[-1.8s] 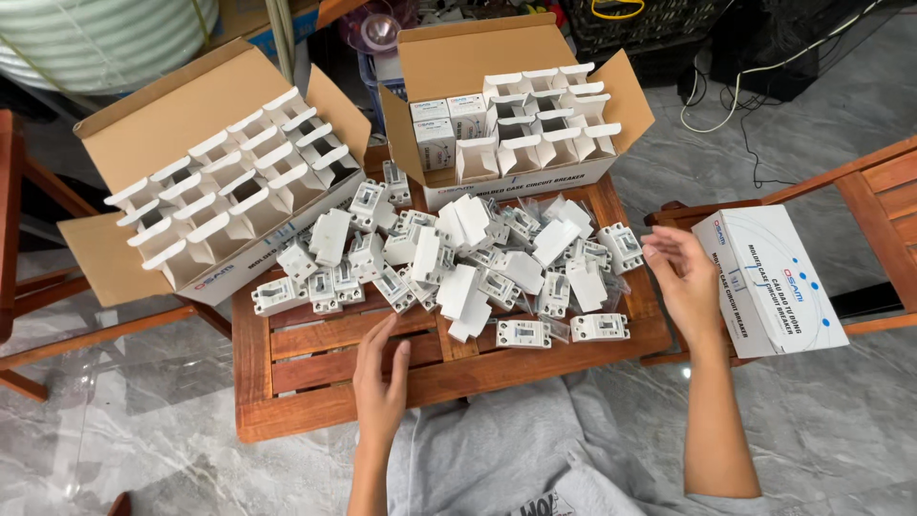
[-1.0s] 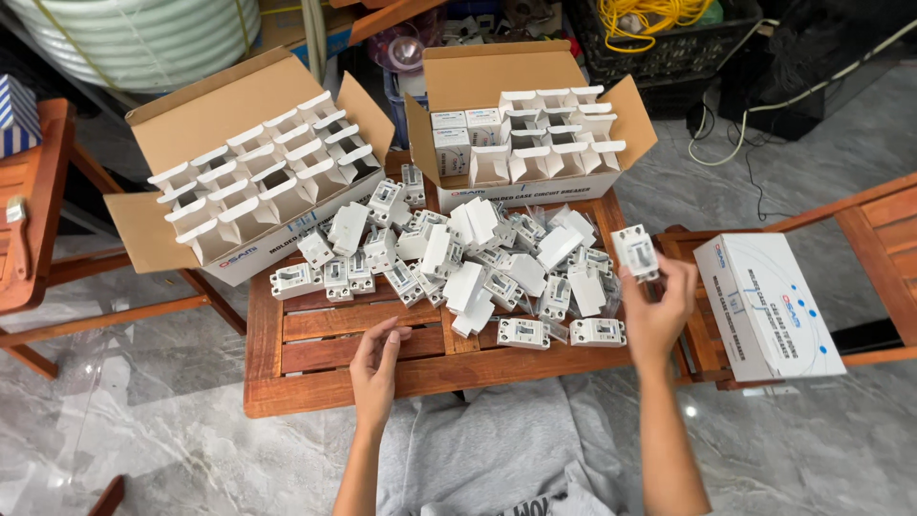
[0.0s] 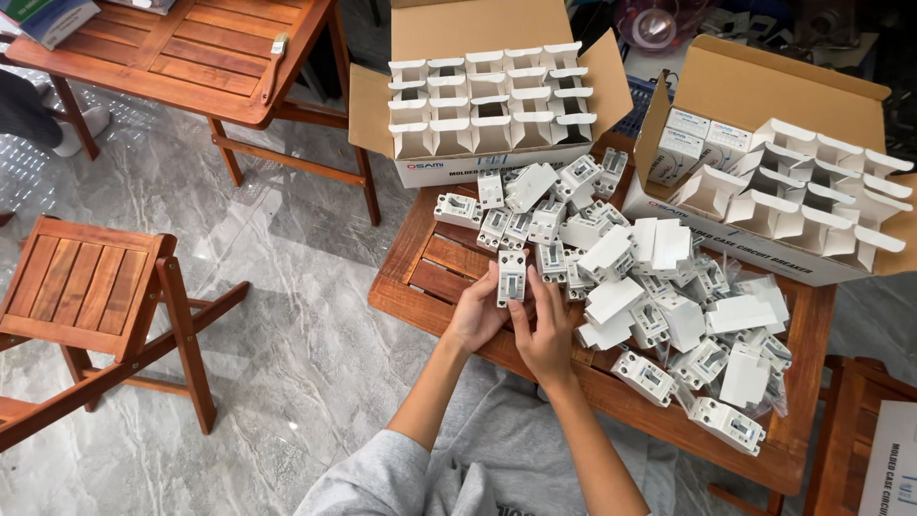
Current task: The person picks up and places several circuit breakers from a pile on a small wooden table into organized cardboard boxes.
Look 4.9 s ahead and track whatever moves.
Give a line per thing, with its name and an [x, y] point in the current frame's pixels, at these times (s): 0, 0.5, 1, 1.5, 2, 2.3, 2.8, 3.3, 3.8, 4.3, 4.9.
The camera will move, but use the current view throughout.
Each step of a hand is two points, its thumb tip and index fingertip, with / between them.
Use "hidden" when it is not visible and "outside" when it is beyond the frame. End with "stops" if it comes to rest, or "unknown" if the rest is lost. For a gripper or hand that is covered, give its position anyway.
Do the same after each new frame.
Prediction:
right hand: [512, 297]/[529, 265] [512, 300]/[524, 265] [505, 301]/[518, 266] [509, 299]/[521, 268] [505, 302]/[514, 266] [510, 301]/[519, 269] [524, 293]/[524, 277] [501, 302]/[506, 270] [511, 301]/[512, 274] [517, 298]/[525, 275] [521, 298]/[515, 276]

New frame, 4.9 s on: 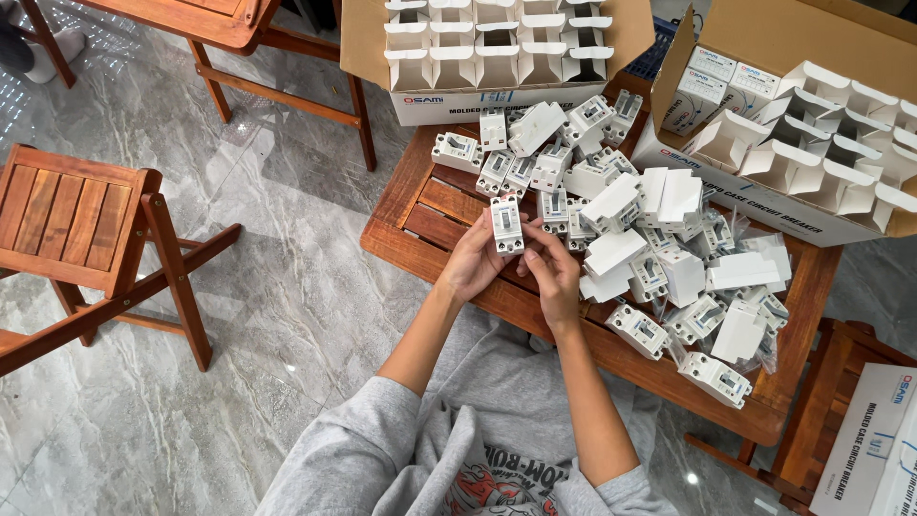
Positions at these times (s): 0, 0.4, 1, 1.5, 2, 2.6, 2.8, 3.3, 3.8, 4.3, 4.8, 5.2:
white circuit breaker: [506, 225] [501, 222] [526, 226] [522, 226] [519, 222] [522, 227] [526, 233] [524, 229] [522, 227] [530, 223] stops
left hand: [492, 209]/[521, 203] [485, 206]/[525, 204] [507, 222]/[516, 199] [507, 220]/[517, 199] [501, 220]/[508, 198] [505, 222]/[513, 196] [517, 232]/[518, 199] [512, 225]/[516, 198] [511, 224]/[519, 203] [512, 224]/[516, 204] [506, 225]/[510, 203] [501, 222]/[511, 204]
right hand: [529, 250]/[523, 227] [520, 253]/[520, 225] [529, 244]/[539, 219] [523, 246]/[533, 220] [536, 242]/[540, 213] [546, 240]/[548, 213] [551, 239]/[542, 215] [541, 242]/[538, 215] [540, 244]/[540, 216] [525, 250]/[537, 215] [535, 245]/[541, 213] [533, 245]/[533, 218]

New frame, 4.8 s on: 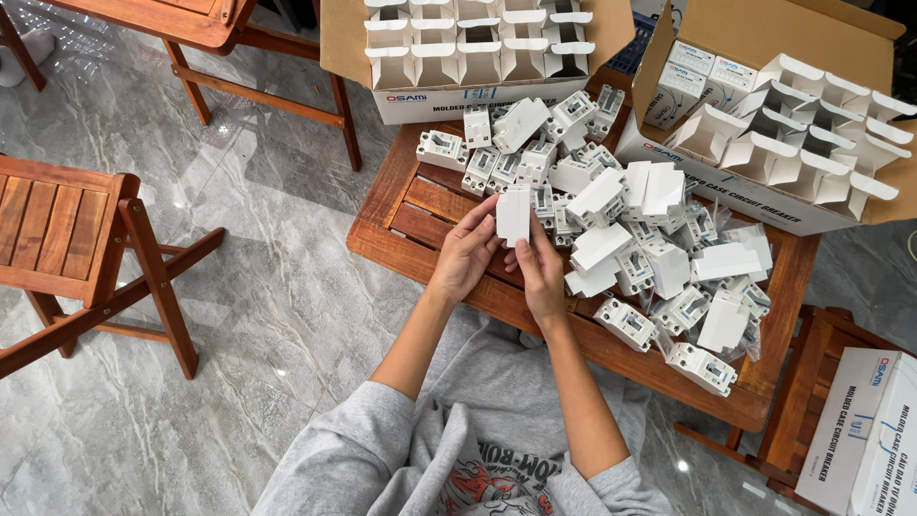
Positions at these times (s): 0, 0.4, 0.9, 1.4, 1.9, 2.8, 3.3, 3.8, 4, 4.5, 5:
white circuit breaker: [513, 215] [516, 215] [520, 226] [511, 236] [511, 237] [514, 236] [514, 231] [514, 231] [519, 231] [518, 230] [535, 237]
left hand: [493, 220]/[497, 199] [488, 217]/[497, 199] [490, 220]/[501, 204] [484, 214]/[501, 201] [482, 214]/[499, 198] [486, 216]/[502, 208] [490, 219]/[497, 219] [486, 219]/[493, 219] [484, 218]/[496, 218] [491, 220]/[497, 204] [514, 237]/[516, 212]
right hand: [522, 240]/[528, 207] [521, 239]/[519, 212] [514, 247]/[516, 222] [510, 251]/[528, 203] [510, 252]/[526, 204] [535, 240]/[545, 205] [535, 239]/[532, 208] [519, 248]/[528, 210] [519, 246]/[529, 209] [518, 248]/[531, 208] [521, 245]/[541, 221]

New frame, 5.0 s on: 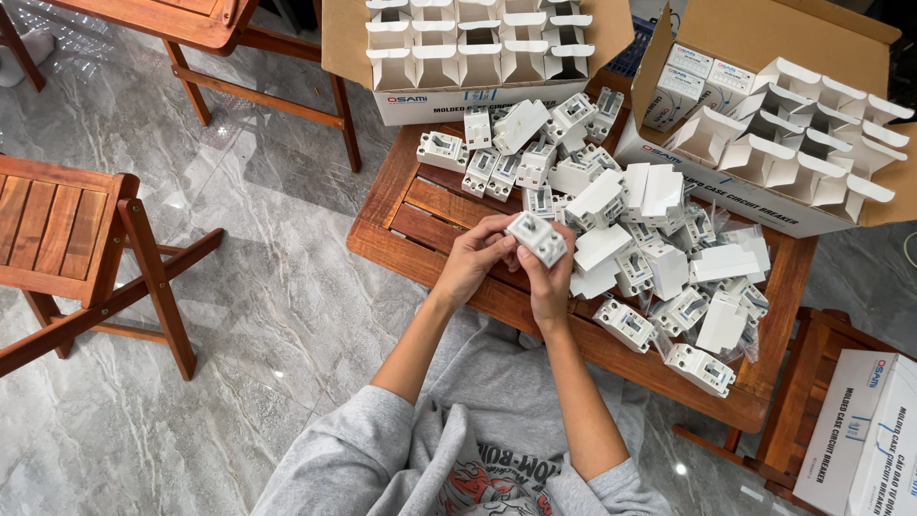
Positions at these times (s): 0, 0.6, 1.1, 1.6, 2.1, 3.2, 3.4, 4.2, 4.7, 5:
white circuit breaker: [536, 238] [518, 235] [523, 240] [530, 239] [541, 248] [531, 262] [517, 276] [486, 243] stops
small white open-flap box: [705, 135] [705, 135] [705, 135] [705, 135] [705, 135] [466, 231] [475, 236] [483, 253] stops
left hand: [515, 238]/[518, 213] [509, 237]/[505, 204] [510, 234]/[517, 219] [510, 230]/[520, 221] [690, 176]/[699, 158] [458, 219]/[453, 205] [482, 244]/[467, 219] [502, 276]/[465, 227] [505, 277]/[469, 236] [506, 276]/[468, 238]
right hand: [522, 247]/[542, 223] [502, 247]/[526, 227] [498, 251]/[519, 236] [505, 248]/[524, 232] [514, 247]/[535, 220] [516, 266]/[529, 254] [499, 289]/[516, 267] [465, 255]/[497, 237] [466, 261]/[494, 235] [472, 263]/[494, 230]

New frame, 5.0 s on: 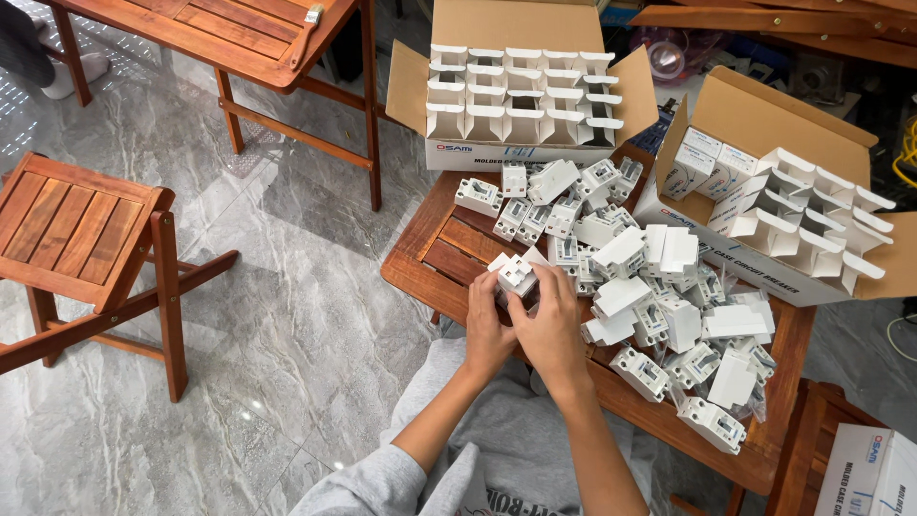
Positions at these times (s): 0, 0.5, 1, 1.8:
right hand: [508, 293]/[531, 265] [521, 303]/[535, 268] [533, 318]/[536, 286] [519, 322]/[526, 296]

